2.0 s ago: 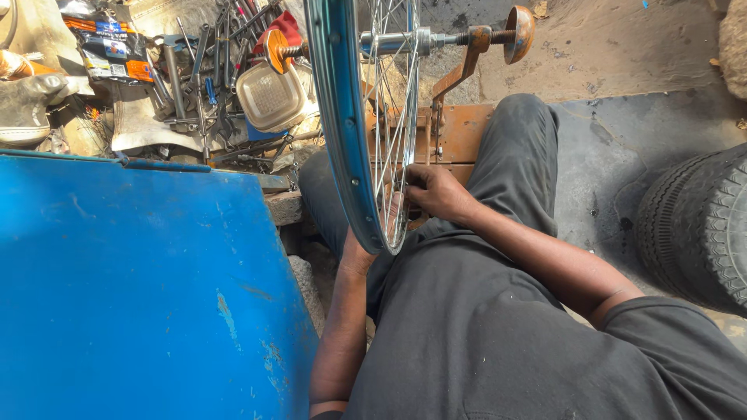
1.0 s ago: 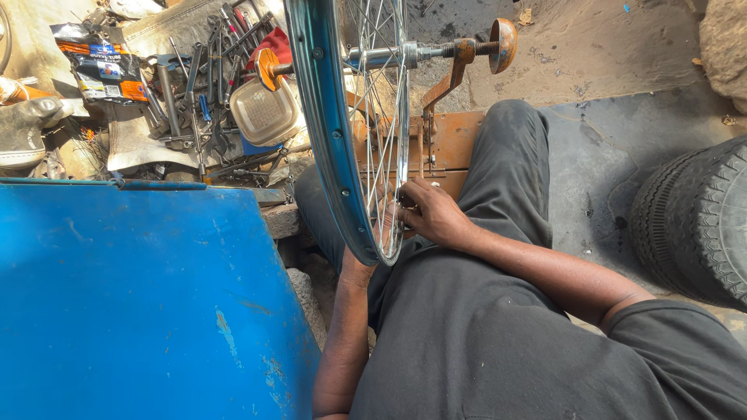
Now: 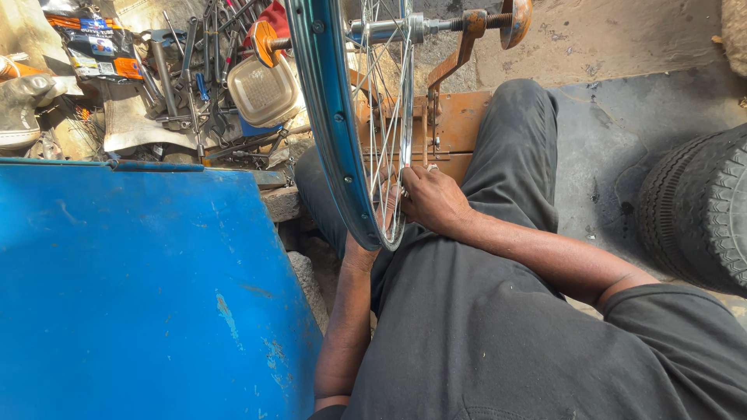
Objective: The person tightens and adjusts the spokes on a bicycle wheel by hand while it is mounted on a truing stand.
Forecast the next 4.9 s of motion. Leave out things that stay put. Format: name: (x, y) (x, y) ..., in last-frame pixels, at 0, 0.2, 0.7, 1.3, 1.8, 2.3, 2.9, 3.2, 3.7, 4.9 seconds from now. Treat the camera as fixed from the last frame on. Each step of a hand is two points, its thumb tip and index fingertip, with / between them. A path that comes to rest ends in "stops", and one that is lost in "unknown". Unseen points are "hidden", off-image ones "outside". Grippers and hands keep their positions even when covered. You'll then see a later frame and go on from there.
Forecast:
small round metal spoke wrench: (404, 191) (405, 192) (410, 188) (411, 163) (408, 167) (405, 179) (405, 194) (402, 194) (407, 186) (405, 179)
left hand: (397, 200)/(394, 183) (396, 200)/(392, 181) (396, 195)/(389, 185) (401, 193)/(398, 177) (396, 196)/(398, 183) (390, 195)/(393, 183) (384, 195)/(392, 183) (376, 190)/(382, 172) (389, 192)/(389, 172) (386, 194)/(384, 179)
right hand: (402, 198)/(411, 187) (399, 200)/(404, 183) (397, 192)/(394, 176) (411, 167)/(412, 154) (400, 180)/(409, 172) (405, 190)/(405, 173) (401, 196)/(395, 192) (403, 198)/(397, 192) (401, 193)/(406, 189) (398, 188)/(400, 173)

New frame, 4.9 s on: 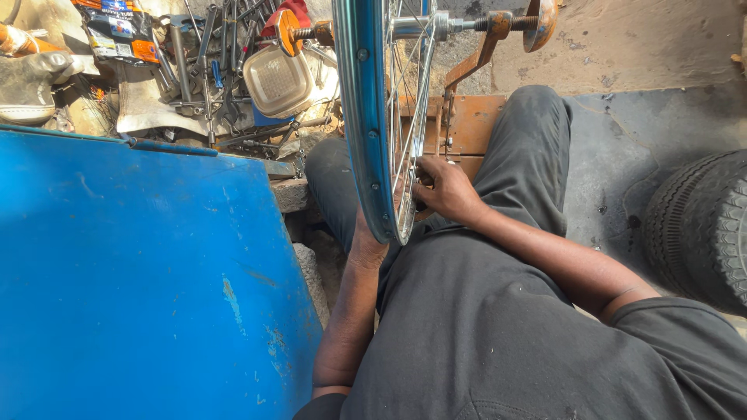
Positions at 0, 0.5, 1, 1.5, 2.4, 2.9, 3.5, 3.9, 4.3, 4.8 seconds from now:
blue-rimmed bicycle wheel: (383, 107) (394, 111) (391, 110) (387, 105) (365, 121) (357, 151) (354, 155) (355, 154) (351, 154) (349, 153)
small round metal spoke wrench: (418, 176) (415, 175) (422, 166) (444, 171) (454, 178) stops
left hand: (400, 189)/(398, 174) (403, 183)/(407, 166) (399, 188)/(400, 167) (341, 174)/(344, 96) (326, 166)/(339, 164) (357, 201)/(365, 184) (382, 194)/(376, 171) (404, 212)/(375, 178) (428, 223)/(398, 195) (428, 222)/(398, 197)
right hand: (411, 185)/(414, 170) (410, 184)/(408, 173) (421, 170)/(422, 165) (447, 165)/(448, 161) (456, 168)/(457, 164) stops

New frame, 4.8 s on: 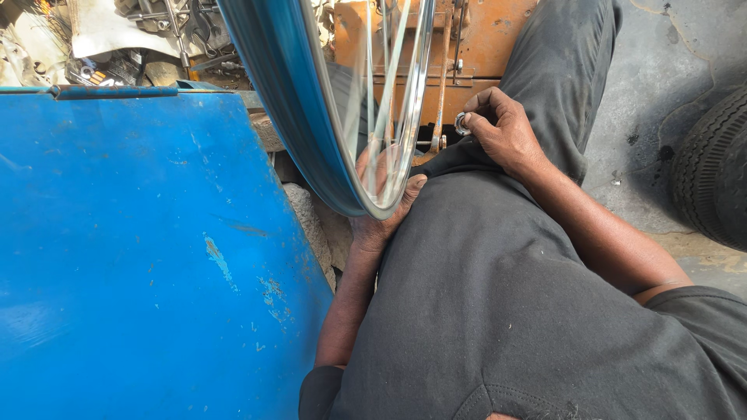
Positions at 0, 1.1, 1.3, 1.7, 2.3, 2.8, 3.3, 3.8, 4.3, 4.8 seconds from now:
blue-rimmed bicycle wheel: (337, 98) (352, 97) (348, 100) (356, 105) (360, 102) (361, 102) (363, 106) (362, 105) (371, 96) (376, 88)
small round metal spoke wrench: (463, 123) (436, 129) (426, 135) (414, 127) (411, 130) (413, 121) (418, 116) (410, 142) (408, 147) (408, 152)
left hand: (430, 178)/(397, 148) (423, 214)/(392, 182) (423, 215)/(391, 186) (420, 219)/(390, 186) (420, 219)/(388, 184) (420, 220)/(385, 184) (420, 223)/(378, 185) (426, 207)/(389, 175) (428, 202)/(393, 171) (427, 205)/(396, 171)
right hand: (469, 115)/(469, 111) (438, 130)/(437, 117) (429, 132)/(425, 120) (414, 132)/(421, 118) (409, 138)/(415, 123) (412, 128)/(414, 112) (419, 118)/(425, 107) (415, 140)/(413, 130) (406, 152)/(415, 134) (404, 155)/(399, 142)

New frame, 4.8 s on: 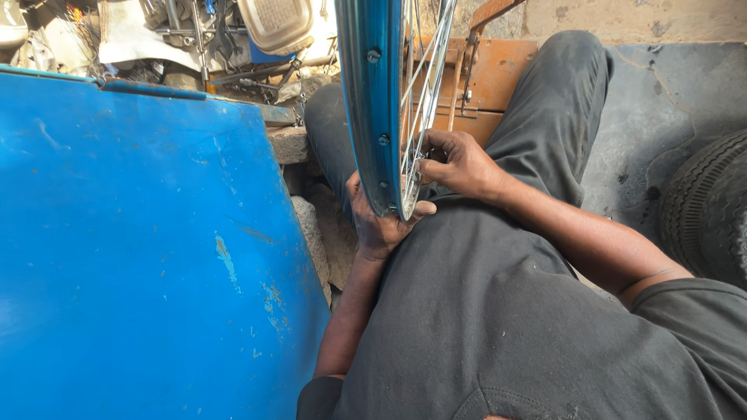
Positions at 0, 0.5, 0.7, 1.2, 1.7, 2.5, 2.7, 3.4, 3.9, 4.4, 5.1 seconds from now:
blue-rimmed bicycle wheel: (393, 99) (395, 96) (395, 100) (390, 107) (398, 101) (389, 111) (384, 115) (373, 103) (363, 104) stops
small round metal spoke wrench: (418, 161) (424, 153) (439, 137) (425, 133) (426, 142) (433, 120) (457, 102) (476, 124) (465, 139) (465, 143) (467, 145)
left hand: (435, 211)/(406, 178) (436, 211)/(406, 177) (436, 217)/(405, 182) (432, 236)/(389, 190) (403, 245)/(386, 198) (331, 167)/(349, 79) (319, 130)/(345, 35) (367, 150)/(376, 113) (366, 153)/(375, 120) stops
right hand: (415, 163)/(410, 151) (425, 149)/(428, 137) (444, 130)/(447, 120) (429, 136)/(429, 123) (420, 147)/(431, 131) (431, 118)/(438, 109) (455, 103)/(460, 95) (474, 120)/(475, 116) (463, 135)/(464, 140) (463, 139)/(464, 144) (465, 140)/(466, 145)

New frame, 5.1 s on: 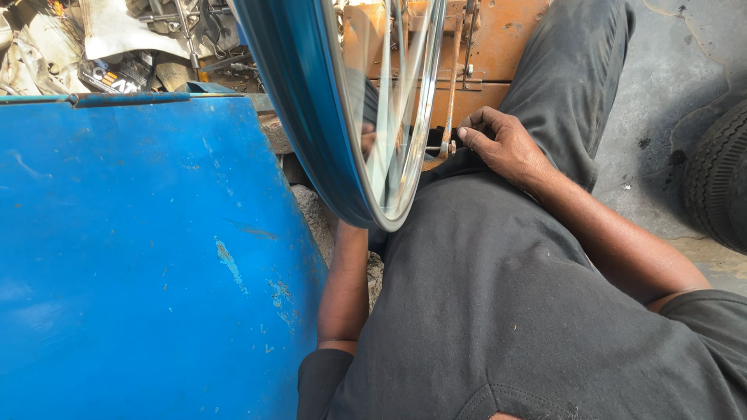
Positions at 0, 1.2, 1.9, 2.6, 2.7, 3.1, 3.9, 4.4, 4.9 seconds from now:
left hand: (363, 154)/(365, 121) (374, 149)/(372, 120) (376, 148)/(372, 122) (374, 149)/(370, 126) (374, 149)/(370, 126) (377, 148)/(372, 124) (381, 148)/(373, 123) (383, 149)/(374, 123) (393, 159)/(376, 133)
right hand: (463, 130)/(465, 133) (463, 129)/(465, 133) (459, 133)/(460, 135) (454, 144)/(460, 146) (454, 146)/(459, 145) (452, 146)/(458, 145) (453, 148)/(458, 144) stops

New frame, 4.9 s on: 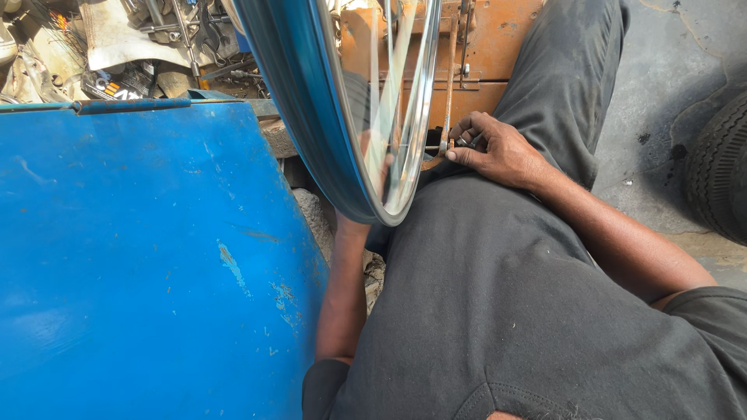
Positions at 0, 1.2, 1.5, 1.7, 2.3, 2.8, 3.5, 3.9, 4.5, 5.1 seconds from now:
blue-rimmed bicycle wheel: (347, 102) (344, 100) (346, 101) (348, 102) (358, 104) (361, 104) (364, 100) (365, 100) (360, 104) (365, 107)
small round metal spoke wrench: (463, 140) hidden hidden hidden (424, 128) (422, 129) hidden hidden (438, 119) (424, 125)
left hand: (393, 161)/(375, 136) (410, 180)/(400, 161) (410, 178)/(398, 159) (411, 177)/(402, 161) (390, 190)/(384, 164) (407, 124)/(401, 89) (412, 127)/(399, 92) (412, 133)/(402, 105) (398, 128)/(394, 90) (398, 127)/(403, 102)
right hand: (449, 154)/(458, 142) (455, 142)/(460, 139) (455, 142)/(461, 139) (455, 138)/(463, 133) (429, 127)/(427, 113) (416, 138)/(425, 122) (406, 137)/(427, 127) (410, 135)/(431, 133) (440, 124)/(433, 112) (429, 122)/(426, 111)

